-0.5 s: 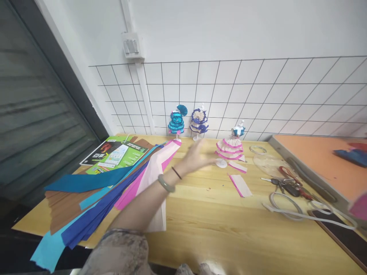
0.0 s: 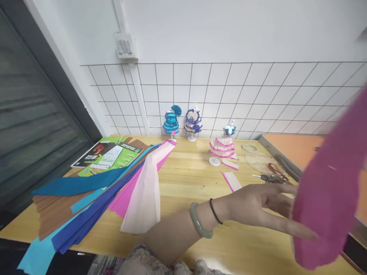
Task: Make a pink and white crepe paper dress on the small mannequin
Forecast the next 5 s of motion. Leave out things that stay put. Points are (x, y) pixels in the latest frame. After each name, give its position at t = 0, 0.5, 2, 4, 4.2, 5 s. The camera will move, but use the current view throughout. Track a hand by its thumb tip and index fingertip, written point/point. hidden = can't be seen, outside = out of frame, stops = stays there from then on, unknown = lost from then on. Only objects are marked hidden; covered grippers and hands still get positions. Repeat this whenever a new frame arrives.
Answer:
pink and white crepe paper strip: (330, 191) (234, 186) (200, 185) hidden (215, 194) (213, 190)
yellow-handled thread snips: hidden hidden (201, 152) hidden (248, 226) (247, 226)
pale pink crepe paper sheet: (146, 187) (146, 187) (146, 187) (155, 191) (153, 188) (154, 184)
bright pink crepe paper sheet: (126, 195) (126, 195) (126, 195) (128, 185) (132, 175) (129, 188)
left hand: (322, 239)/(324, 200) (252, 223)/(247, 209) (205, 182)/(209, 182) (172, 146)/(172, 149) (169, 147)/(168, 149) (196, 148)/(195, 146)

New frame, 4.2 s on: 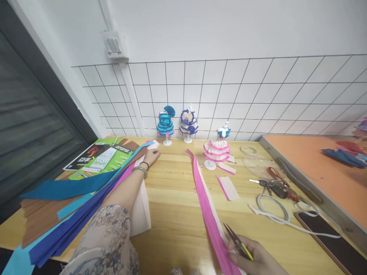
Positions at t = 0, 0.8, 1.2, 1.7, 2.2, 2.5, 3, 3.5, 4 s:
pink and white crepe paper strip: (206, 203) (204, 198) (194, 184) (192, 184) (190, 176) (191, 179) (190, 171) (186, 168) (187, 171)
yellow-handled thread snips: (239, 243) (237, 243) (222, 224) (219, 215) (217, 204) (219, 206) (231, 208) (221, 187) (222, 198)
bright pink crepe paper sheet: (122, 180) (117, 196) stops
left hand: (162, 150)/(162, 151) (190, 152)/(189, 149) (183, 144)/(182, 138) (181, 148)/(181, 148) (188, 179)/(185, 186) (201, 193)/(207, 203) (210, 187)/(208, 179) (207, 185)/(200, 172) (208, 194)/(203, 174)
right hand: (227, 253)/(233, 259) (224, 246)/(226, 250) (213, 229)/(215, 232) (210, 220)/(213, 224) (207, 210)/(210, 211) (209, 212)/(209, 210) (231, 201)/(223, 209) (212, 188)/(212, 185) (220, 192)/(215, 204)

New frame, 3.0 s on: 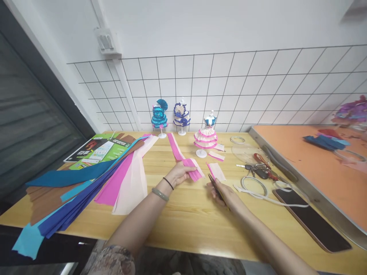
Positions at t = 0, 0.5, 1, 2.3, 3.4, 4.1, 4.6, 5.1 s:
yellow-handled thread snips: (215, 186) (208, 169) (208, 179) (204, 191) (204, 183) (205, 171) (203, 172) (202, 173)
left hand: (198, 169)/(196, 164) (195, 168)/(190, 159) (196, 176)/(193, 161) (198, 186)/(202, 172) (190, 166)/(188, 159) stops
right hand: (215, 179)/(209, 188) (199, 170)/(201, 169) (206, 173)/(203, 185) (199, 189)/(202, 197) (202, 179)/(200, 188) (204, 173)/(203, 172) (202, 176)/(200, 172) (202, 178)/(199, 172)

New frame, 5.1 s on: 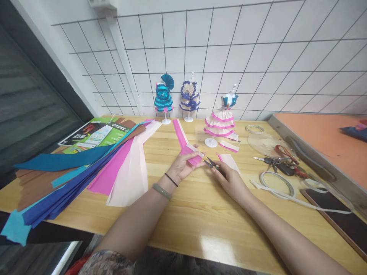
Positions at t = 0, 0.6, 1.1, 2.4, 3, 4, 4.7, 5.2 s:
yellow-handled thread snips: (213, 164) (211, 168) (217, 168) (216, 173) stops
left hand: (198, 154)/(198, 146) (198, 153)/(197, 145) (204, 157)/(200, 150) (210, 164)/(206, 153) stops
right hand: (212, 170)/(209, 163) (210, 172)/(207, 165) (218, 162)/(212, 168) (213, 165)/(213, 177) stops

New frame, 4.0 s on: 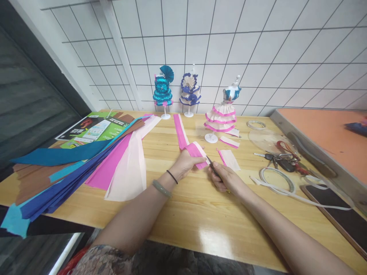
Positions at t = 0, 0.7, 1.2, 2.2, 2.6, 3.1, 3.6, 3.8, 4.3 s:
yellow-handled thread snips: (214, 169) (214, 168) (214, 168) (216, 169) (215, 168) (215, 169) (215, 169) (216, 167) (223, 160)
right hand: (212, 162)/(213, 173) (213, 162)/(213, 172) (213, 162)/(213, 173) (212, 162)/(215, 173) (213, 161)/(214, 172) (214, 161)/(212, 172) (215, 161)/(211, 170) (216, 159)/(211, 168) (211, 166)/(216, 163)

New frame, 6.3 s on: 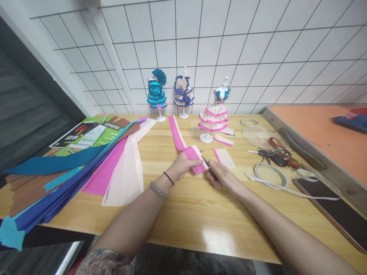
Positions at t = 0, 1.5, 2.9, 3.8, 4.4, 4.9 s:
pink and white crepe paper strip: (181, 146) (182, 146) (184, 147) (188, 148) stops

